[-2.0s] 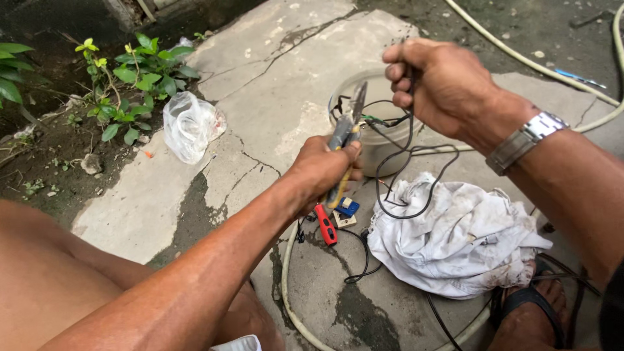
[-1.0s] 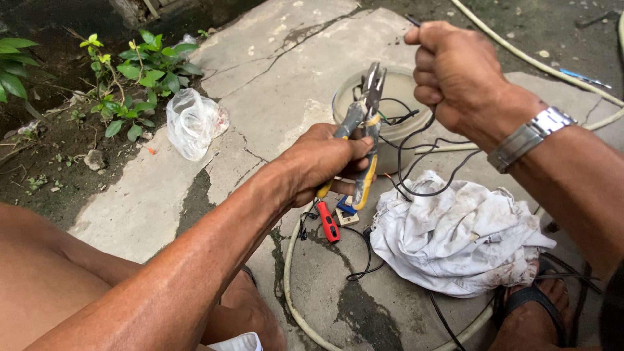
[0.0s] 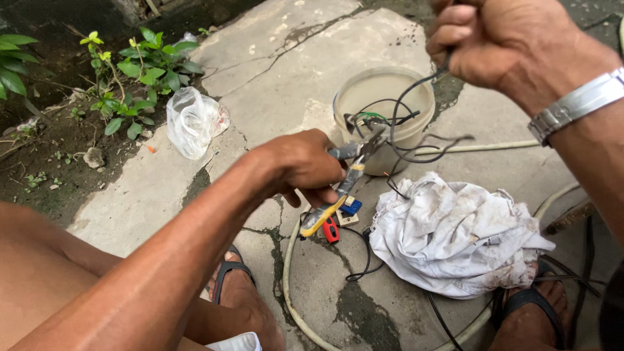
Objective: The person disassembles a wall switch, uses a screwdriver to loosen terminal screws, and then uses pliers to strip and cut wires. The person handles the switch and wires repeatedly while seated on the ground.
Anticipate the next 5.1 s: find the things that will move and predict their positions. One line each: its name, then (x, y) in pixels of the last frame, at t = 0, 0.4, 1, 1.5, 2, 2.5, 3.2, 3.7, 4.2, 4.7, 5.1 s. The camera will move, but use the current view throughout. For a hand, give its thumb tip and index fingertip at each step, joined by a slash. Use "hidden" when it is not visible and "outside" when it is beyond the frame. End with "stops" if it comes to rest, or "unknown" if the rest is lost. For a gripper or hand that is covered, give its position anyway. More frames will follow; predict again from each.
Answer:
pliers with yellow and grey handles: (349, 164) (343, 151) (365, 95) (360, 85) (332, 61) (299, 61) (264, 111) (260, 138) (352, 116) (382, 165) (375, 160)
long black wire: (405, 146) (415, 165) (410, 158) (409, 158) (376, 179) (392, 163) (414, 114) (406, 122) (437, 118) (425, 102) (422, 106)
left hand: (340, 179)/(336, 184) (325, 167)/(335, 160) (365, 98)/(381, 114) (360, 88)/(376, 95) (337, 56)/(363, 59) (295, 47)/(312, 57) (260, 106)/(273, 111) (248, 130)/(251, 136) (356, 124)/(367, 138) (389, 176)/(392, 184) (381, 169)/(386, 180)
right hand: outside (390, 82)/(396, 105) (423, 53)/(399, 64) (417, 39)/(392, 43) (398, 143)/(420, 165) (431, 191)/(440, 205) (565, 87)/(553, 87) (517, 17)/(502, 23) (489, 58)/(463, 57) (491, 48)/(463, 45) (455, 59)/(434, 52)

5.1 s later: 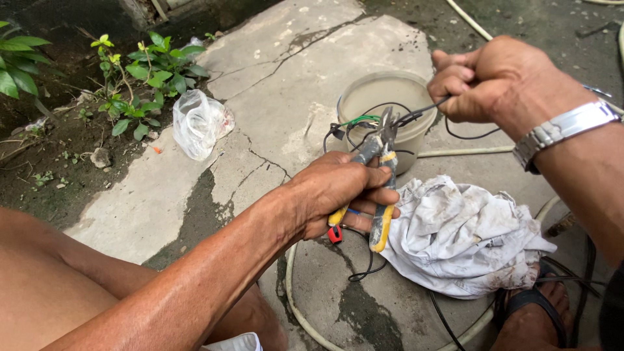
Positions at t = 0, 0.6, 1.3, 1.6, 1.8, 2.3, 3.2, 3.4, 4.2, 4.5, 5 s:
pliers with yellow and grey handles: (380, 161) (383, 157) (378, 158) (374, 158) (364, 169) (360, 154) (302, 104) (304, 101) (313, 84) (315, 94) (305, 96)
long black wire: (427, 108) (430, 103) (427, 101) (423, 98) (434, 84) (427, 83) (407, 84) (412, 81) (413, 129) (350, 129) (422, 176)
left hand: (386, 170)/(390, 181) (392, 166)/(389, 179) (400, 166)/(399, 185) (400, 169)/(393, 187) (392, 188)/(384, 204) (381, 164)/(382, 179) (337, 116)/(340, 123) (335, 117)/(338, 124) (335, 110)/(334, 114) (340, 116)/(337, 118) (328, 101)/(332, 118)
right hand: (461, 63)/(440, 56) (455, 37)/(441, 27) (443, 4)/(445, 12) (440, 3)/(482, 20) outside/(490, 11) outside/(479, 8) (426, 41)/(427, 31) (442, 38)/(440, 35) (460, 97)/(470, 103) (361, 125)/(359, 138) (366, 124)/(364, 133)

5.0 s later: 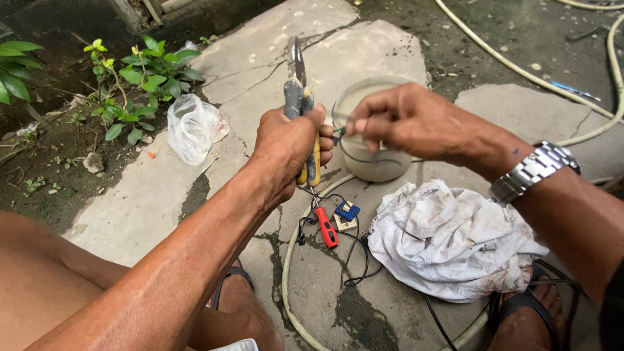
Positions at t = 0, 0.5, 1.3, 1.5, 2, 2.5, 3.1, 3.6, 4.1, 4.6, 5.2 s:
pliers with yellow and grey handles: (299, 102) (336, 117) (345, 114) (344, 112) (343, 115) (341, 125) (339, 141) (343, 123) (339, 119) (346, 126) (350, 135)
long black wire: (414, 180) (428, 198) (400, 192) (396, 192) (401, 199) (413, 201) (469, 125) (419, 182) (410, 186) (395, 189) (368, 198)
left hand: (322, 107)/(325, 124) (352, 118)/(347, 144) (357, 136)/(356, 139) (355, 134)/(350, 136) (352, 134)/(341, 149) (351, 140)/(340, 158) (346, 159)/(332, 177) (353, 139)/(345, 146) (346, 134)/(339, 147) (361, 137)/(354, 155) (362, 147)/(357, 158)
right hand: (359, 130)/(357, 138) (382, 94)/(374, 93) (373, 89)/(367, 98) (373, 92)/(365, 99) (374, 97)/(364, 103) (370, 104)/(364, 120) (376, 123)/(369, 126) (375, 98)/(369, 109) (374, 101)/(365, 114) (357, 98)/(366, 114) (356, 105)/(383, 123)

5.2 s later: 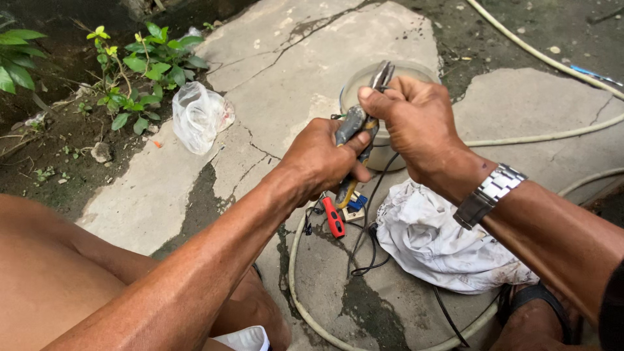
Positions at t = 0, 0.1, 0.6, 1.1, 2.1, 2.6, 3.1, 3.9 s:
pliers with yellow and grey handles: (358, 125) (357, 124) (346, 112) (307, 113) (313, 110) (312, 110) (312, 107) (309, 104)
long black wire: (375, 190) (376, 191) (373, 178) (401, 203) (443, 241) (432, 243) stops
left hand: (369, 137)/(364, 148) (366, 139)/(361, 147) (360, 126)/(357, 145) (318, 110)/(316, 138) (324, 101)/(327, 135) (322, 102)/(326, 129) (319, 94)/(325, 122) (313, 77)/(319, 107)
right hand: (364, 93)/(392, 112) (365, 93)/(392, 114) (364, 89)/(388, 107) (400, 96)/(385, 101) (419, 168)/(410, 161) (416, 162)/(428, 151) (402, 164)/(435, 176) (363, 257)/(360, 250)

